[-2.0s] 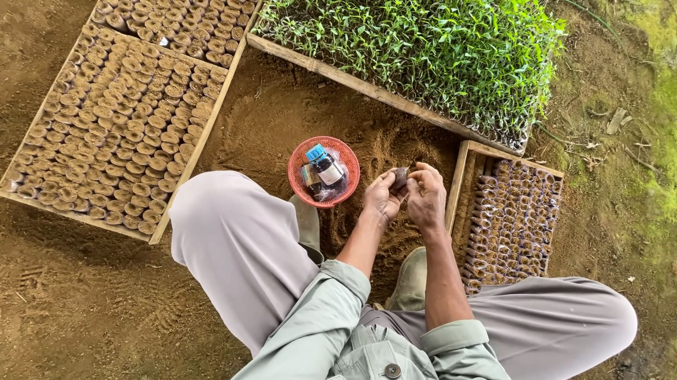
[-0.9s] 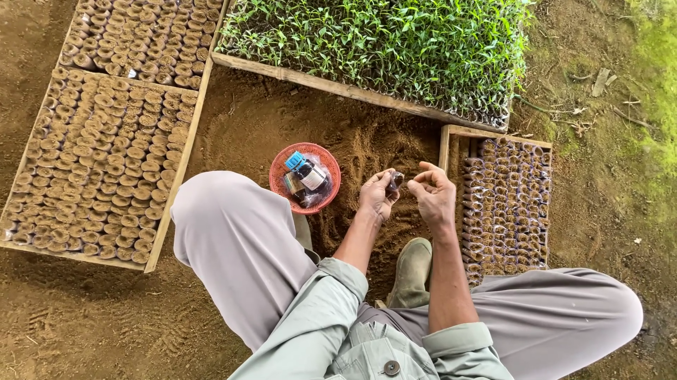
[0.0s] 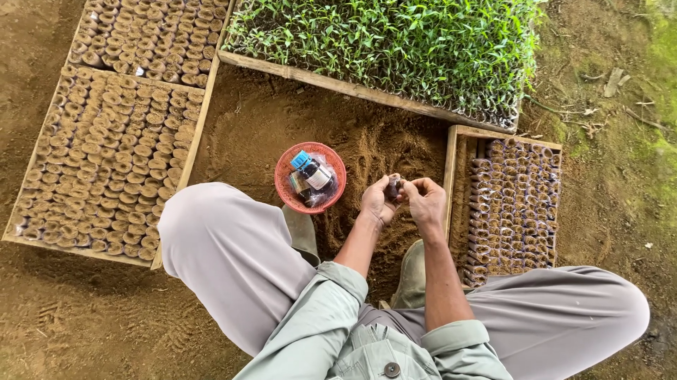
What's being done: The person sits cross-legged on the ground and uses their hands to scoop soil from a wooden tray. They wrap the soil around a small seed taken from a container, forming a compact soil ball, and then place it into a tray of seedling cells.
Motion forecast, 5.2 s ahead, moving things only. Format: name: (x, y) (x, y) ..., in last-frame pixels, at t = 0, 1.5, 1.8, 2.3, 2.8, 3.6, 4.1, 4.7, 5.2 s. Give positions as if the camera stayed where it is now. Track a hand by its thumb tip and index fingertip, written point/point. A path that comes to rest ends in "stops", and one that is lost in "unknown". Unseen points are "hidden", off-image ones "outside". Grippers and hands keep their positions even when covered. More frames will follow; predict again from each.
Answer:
small soil-filled plastic seedling bag: (394, 188) (386, 183) (386, 181) (379, 178) (385, 181) (390, 186) (396, 190) (406, 190) (402, 188)
left hand: (384, 174)/(395, 173) (372, 169)/(385, 168) (370, 169)/(385, 167) (363, 167)/(382, 166) (366, 168)/(383, 168) (379, 168)/(396, 169) (384, 171)/(400, 175) (398, 179)/(406, 179) (392, 175)/(403, 174)
right hand: (402, 184)/(402, 185) (402, 179)/(390, 171) (403, 173)/(393, 164) (375, 226)/(374, 222) (410, 169)/(410, 165) (389, 184)/(397, 172) (402, 178)/(406, 171) (414, 178)/(411, 179) (426, 177)/(420, 179)

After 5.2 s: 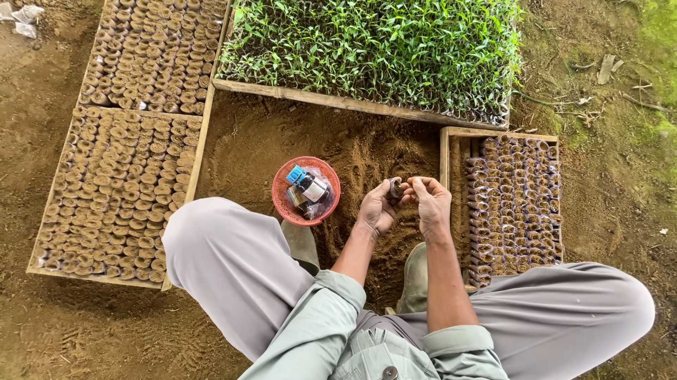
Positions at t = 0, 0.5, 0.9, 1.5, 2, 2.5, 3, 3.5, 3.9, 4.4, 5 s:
small soil-filled plastic seedling bag: (396, 191) (389, 186) (387, 183) (396, 183) (401, 180) (401, 184) (405, 187) (400, 192) (405, 199) (394, 193) (371, 187)
left hand: (385, 179)/(396, 177) (375, 175)/(392, 174) (375, 173)/(390, 172) (385, 173)/(398, 175) (388, 170)/(401, 169) (391, 176)/(401, 175) (394, 174)/(404, 179) (390, 174)/(407, 182) (403, 181)/(409, 189) (390, 181)/(398, 178) (361, 175)/(370, 169)
right hand: (417, 178)/(411, 180) (403, 184)/(405, 174) (392, 175)/(392, 169) (407, 166)/(400, 169) (398, 189)/(403, 188) (397, 197)/(401, 195) (412, 188)/(417, 176) (421, 180)/(422, 177) (412, 190)/(408, 184) (418, 179)/(416, 176) (375, 215)/(381, 208)

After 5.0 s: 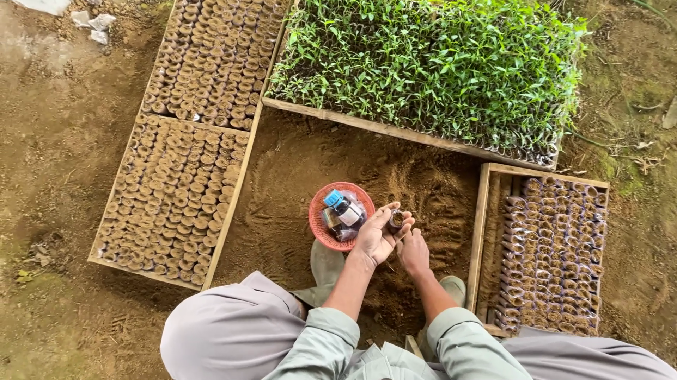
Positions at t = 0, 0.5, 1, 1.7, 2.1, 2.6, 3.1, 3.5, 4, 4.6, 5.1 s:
small soil-filled plastic seedling bag: (396, 221) (397, 217) (404, 219) (405, 224) (403, 222) (401, 226) (414, 235) (420, 244) (442, 245) (496, 206) (486, 202)
left hand: (386, 208)/(396, 202) (388, 205)/(397, 199) (393, 207)/(405, 201) (395, 208)/(406, 204) (394, 208)/(404, 204) (400, 214)/(410, 211) (410, 223)/(420, 220) (417, 231)/(424, 229) (438, 235)/(443, 234) (472, 215)/(469, 211) (476, 207)/(479, 197)
right hand: (398, 243)/(405, 236) (396, 236)/(399, 235) (399, 248)/(397, 240) (425, 222)/(419, 214) (416, 219)/(413, 211) (401, 218)/(411, 206) (421, 230)/(421, 228) (431, 237)/(429, 236) (452, 243)/(448, 239) (500, 203)/(501, 200) (491, 202)/(489, 200)

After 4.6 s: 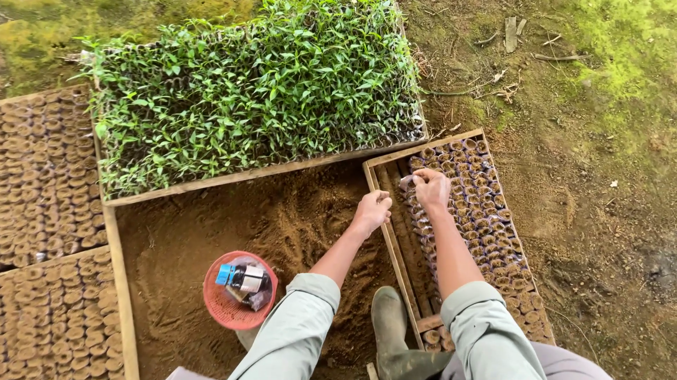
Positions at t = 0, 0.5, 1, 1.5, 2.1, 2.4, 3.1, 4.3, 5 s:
small clear plastic seedling bag: hidden hidden hidden hidden hidden hidden hidden (289, 272) (307, 286)
left hand: (390, 201)/(388, 196) (392, 190)/(393, 177) (392, 197)/(396, 176) (389, 202)/(388, 183) (328, 275)/(331, 289) (319, 294)/(317, 291) (254, 289)/(258, 288) (284, 269)/(290, 270) (303, 270)/(309, 277)
right hand: (410, 179)/(409, 175) (405, 178)/(403, 176) (403, 178)/(400, 179) (407, 182)/(403, 178) (342, 265)/(344, 268) (328, 256)/(335, 262) (264, 267)/(263, 264) (287, 286)/(290, 275) (307, 286)/(302, 280)

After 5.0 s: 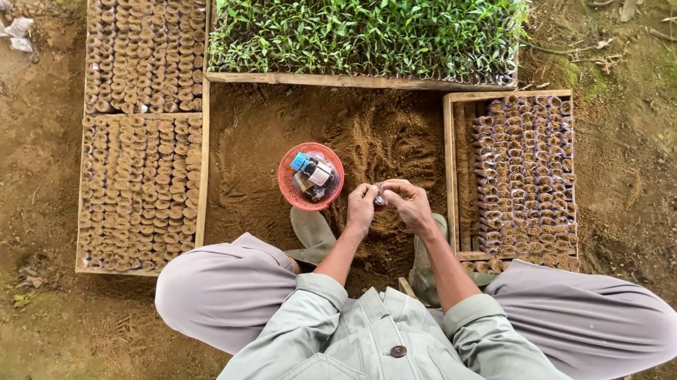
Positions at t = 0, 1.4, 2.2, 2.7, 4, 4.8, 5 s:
small clear plastic seedling bag: (380, 197) (369, 179) (373, 188) (370, 185) (374, 182) stops
left hand: (376, 186)/(380, 192) (367, 174)/(365, 178) (362, 172)/(366, 178) (363, 172)/(366, 178) (366, 174)/(370, 177) (368, 174)/(373, 177) (366, 180)/(363, 179)
right hand: (383, 194)/(380, 188) (373, 194)/(371, 195) (389, 177)/(385, 176) (372, 186)/(377, 188) (390, 176)/(390, 178) (376, 186)/(379, 190) (381, 184)/(383, 188)

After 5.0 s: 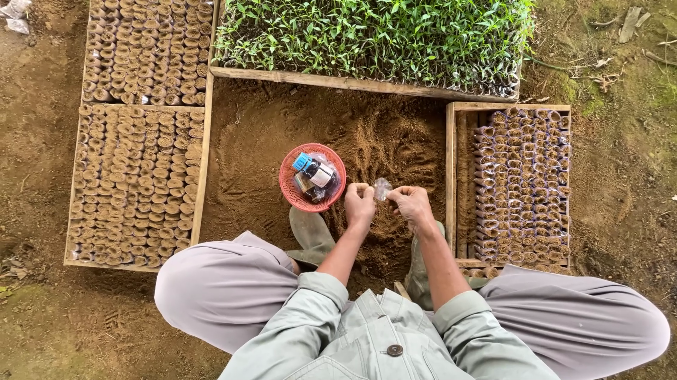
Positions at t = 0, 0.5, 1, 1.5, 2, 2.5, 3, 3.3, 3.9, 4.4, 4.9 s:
left hand: (370, 189)/(368, 188) (392, 201)/(389, 188) (387, 195)/(386, 200) (386, 197)/(383, 204) (386, 196)/(384, 202) (387, 193)/(385, 200) (388, 192)/(387, 199) (388, 193)/(389, 197) (378, 181)/(382, 178) (374, 175)/(377, 169) (371, 175)/(374, 169)
right hand: (387, 194)/(389, 199) (393, 193)/(393, 196) (396, 196)/(395, 199) (397, 194)/(398, 197) (396, 186)/(394, 186) (395, 186)/(394, 185) (402, 186)/(399, 181) (394, 198)/(389, 189) (390, 191)/(388, 191) (388, 182)/(390, 172) (384, 189)/(383, 185)

